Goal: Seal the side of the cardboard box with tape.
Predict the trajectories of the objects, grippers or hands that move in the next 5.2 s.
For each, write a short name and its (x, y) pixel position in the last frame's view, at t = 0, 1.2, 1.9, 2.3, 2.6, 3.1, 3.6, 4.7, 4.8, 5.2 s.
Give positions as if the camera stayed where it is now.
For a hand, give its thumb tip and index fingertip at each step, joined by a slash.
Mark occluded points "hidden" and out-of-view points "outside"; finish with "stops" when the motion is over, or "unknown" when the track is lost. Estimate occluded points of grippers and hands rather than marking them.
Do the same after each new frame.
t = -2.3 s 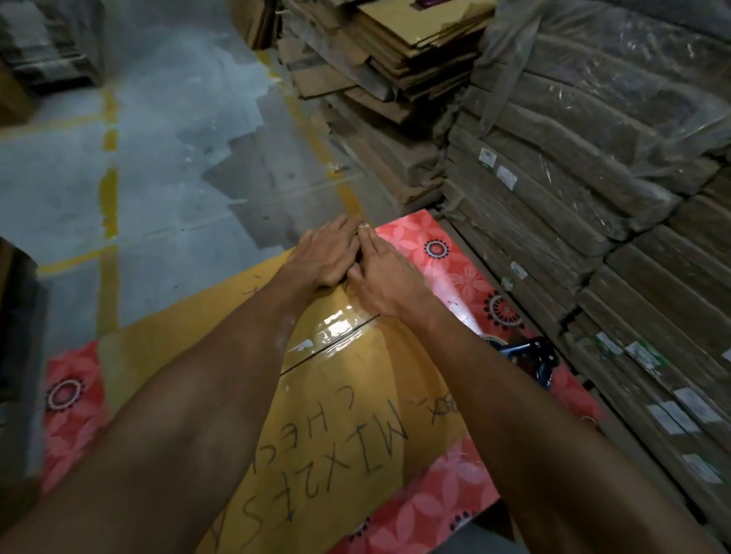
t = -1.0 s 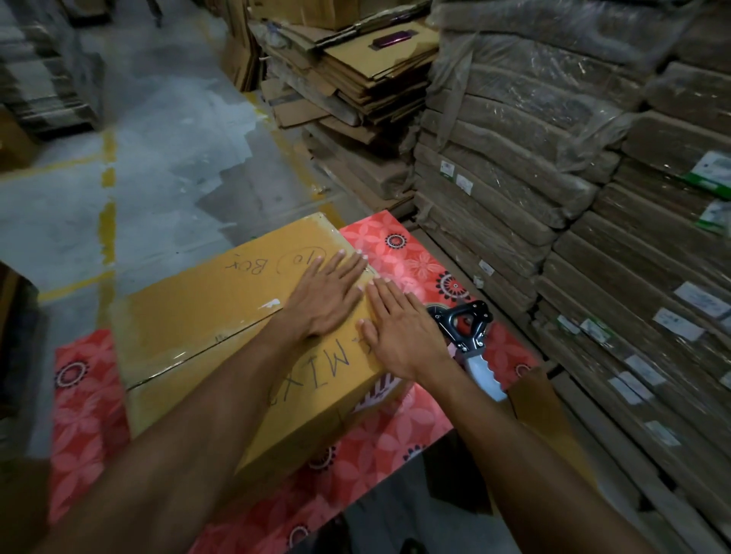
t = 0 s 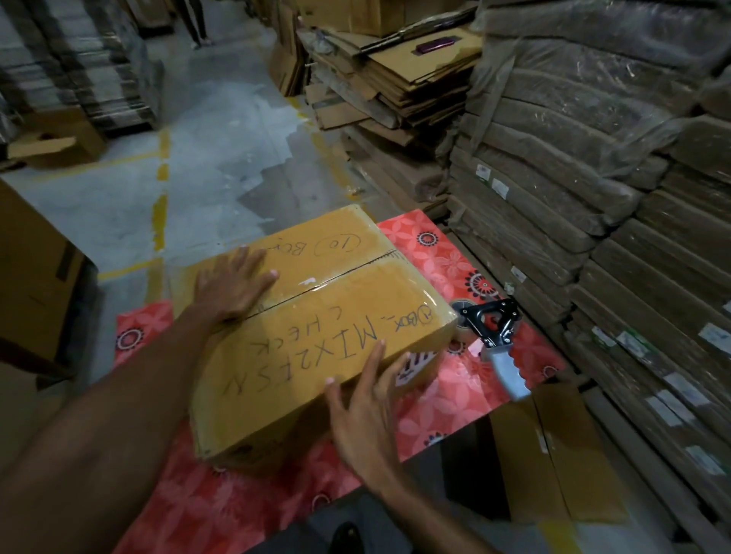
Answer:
cardboard box with handwriting: (314, 326) (275, 324) (294, 349) (314, 348) (330, 344) stops
handheld tape dispenser: (491, 328) (491, 328) (485, 324) (485, 292) (485, 196) (419, 211) (432, 207) (408, 224) (405, 228) (401, 226)
left hand: (276, 272)/(260, 248) (313, 319)/(296, 287) (417, 311)/(395, 273) (434, 301)/(408, 266) (406, 228)/(410, 244) (373, 237)/(378, 235) (380, 226)/(384, 224) (357, 213)/(360, 219) (360, 215)/(356, 224) (361, 210)/(365, 211)
right hand: (328, 376)/(386, 339) (349, 413)/(322, 346) (490, 370)/(506, 370) (494, 317)/(491, 330) (471, 257)/(473, 256) (412, 270)/(413, 266) (419, 265)/(418, 259) (408, 259)/(413, 267) (409, 263)/(411, 269) (410, 269)/(411, 267)

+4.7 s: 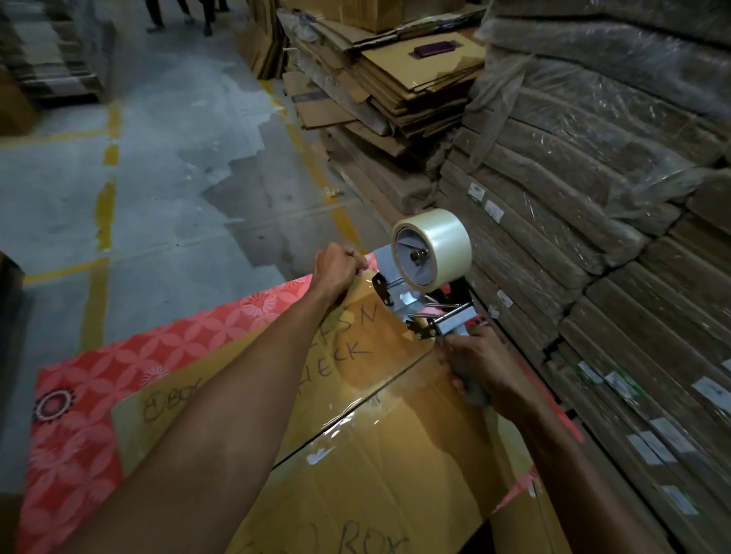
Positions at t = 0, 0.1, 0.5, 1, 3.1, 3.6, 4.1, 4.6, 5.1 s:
cardboard box with handwriting: (326, 428) (326, 428) (326, 428) (326, 428) (296, 408) stops
handheld tape dispenser: (425, 283) (420, 286) (417, 283) (423, 286) (498, 370) (529, 406) (559, 458) (535, 450) (563, 451)
left hand: (362, 263)/(365, 271) (365, 267)/(359, 276) (366, 259)/(370, 259) (376, 292)/(376, 278) (423, 292)/(395, 257) (448, 341)/(445, 317) (471, 362)/(455, 363) (496, 408)/(487, 383) (512, 429)/(490, 403)
right hand: (438, 350)/(444, 360) (436, 350)/(440, 358) (437, 357)/(441, 359) (452, 364)/(458, 367) (545, 464)/(562, 492) (585, 533)/(602, 552) outside outside (555, 542)/outside

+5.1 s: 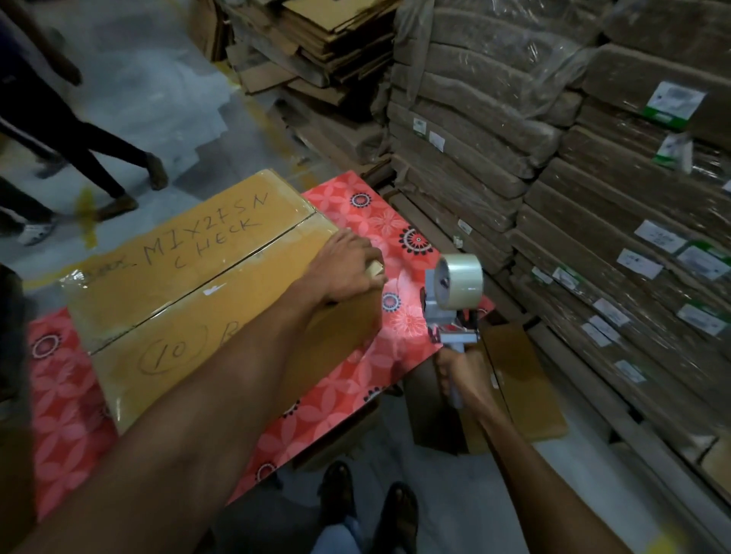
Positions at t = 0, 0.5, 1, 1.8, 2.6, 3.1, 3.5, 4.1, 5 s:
cardboard box with handwriting: (223, 306) (223, 306) (223, 306) (223, 306) (223, 306) (223, 306) (246, 300) (254, 297) (250, 308)
handheld tape dispenser: (455, 303) (424, 284) (430, 280) stops
left hand: (387, 276)/(378, 266) (398, 281)/(381, 261) (275, 184)/(272, 167) (277, 173)/(281, 173) (298, 209)/(296, 186) (325, 226)/(322, 202) (287, 280)/(265, 252) (179, 336)/(160, 305) (146, 411)/(140, 420)
right hand: (440, 363)/(444, 368) (425, 331)/(436, 324) (292, 207)/(289, 195) (281, 213)/(289, 189) (321, 262)/(331, 228) (349, 295)/(358, 258) (306, 292)/(301, 265) (196, 325)/(188, 291) (346, 282)/(370, 272)

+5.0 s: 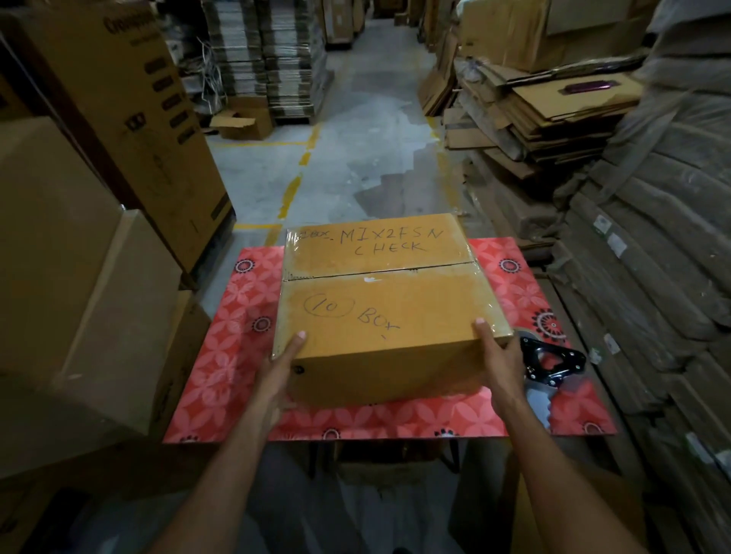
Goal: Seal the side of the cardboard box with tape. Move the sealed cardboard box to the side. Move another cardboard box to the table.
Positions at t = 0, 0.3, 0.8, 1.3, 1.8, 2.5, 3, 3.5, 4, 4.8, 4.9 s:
cardboard box with handwriting: (388, 303) (381, 300) (220, 123) outside outside outside hidden hidden hidden hidden hidden
plain cardboard box with white labels: (577, 514) (577, 514) (577, 514) (577, 514) (577, 514) (577, 514) (577, 514) (577, 514) (603, 546) outside outside
left hand: (303, 330)/(287, 337) (309, 328)/(287, 335) (64, 164)/(58, 178) unknown
right hand: (477, 317)/(498, 323) (467, 307)/(485, 313) (353, 79)/(371, 97) outside outside (234, 219)/(232, 206) (670, 534)/(663, 521) outside outside outside outside

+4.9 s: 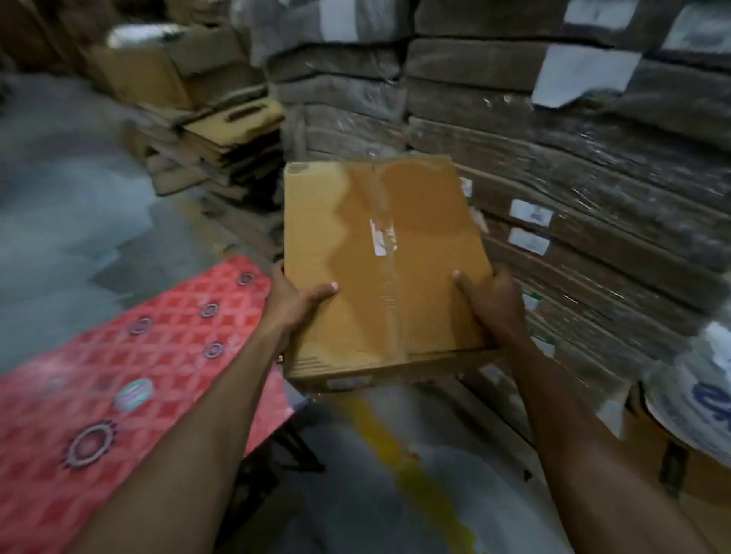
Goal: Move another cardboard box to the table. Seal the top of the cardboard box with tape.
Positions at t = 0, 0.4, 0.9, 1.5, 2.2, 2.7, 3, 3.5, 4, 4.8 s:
handheld tape dispenser: (295, 342) (295, 342) (295, 342) (302, 342) (272, 263) (100, 291) (80, 292) (88, 289) (122, 304) (112, 314)
plain cardboard box with white labels: (388, 272) (135, 320) (103, 394) (105, 398) (145, 389) (173, 383) stops
left hand: (338, 288)/(297, 266) (23, 370)/outside outside outside (29, 407)/outside outside/(27, 330) (3, 329)/(6, 330) (19, 326)/(12, 322) (40, 298)/(37, 313) (54, 305)/(42, 326)
right hand: (454, 269)/(482, 269) (188, 297)/(230, 283) (122, 360)/(163, 349) (269, 372)/(300, 355) (251, 311)/(247, 305) (62, 348)/(71, 337) (29, 349)/(39, 339) (29, 340)/(34, 337) (69, 350)/(79, 343) (76, 349)/(84, 349)

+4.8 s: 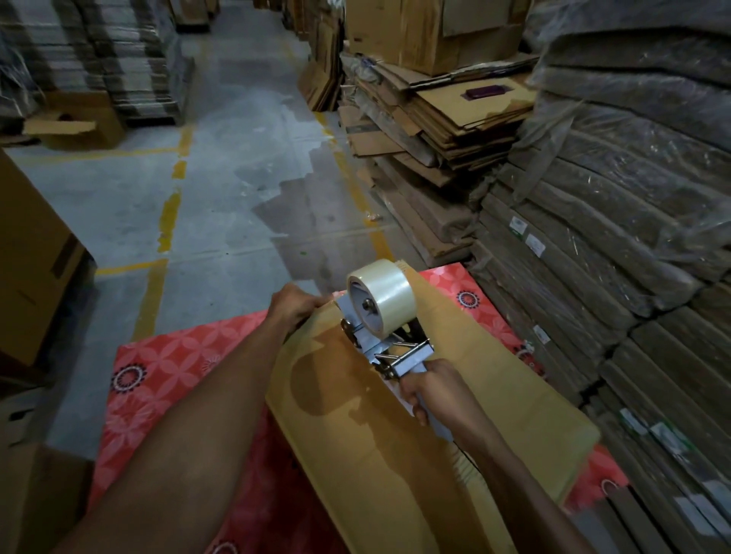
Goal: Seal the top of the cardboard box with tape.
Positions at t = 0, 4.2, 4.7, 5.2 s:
handheld tape dispenser: (384, 323) (489, 419) (517, 453) (520, 481)
plain cardboard box with white labels: (423, 411) (372, 359) (373, 365) (373, 365)
left hand: (337, 295)/(315, 309) (399, 369)/(368, 310) (408, 390)/(391, 331) (450, 376)/(417, 333)
right hand: (405, 395)/(410, 396) (497, 473)/(490, 485) (516, 491)/(525, 525) (528, 543)/outside

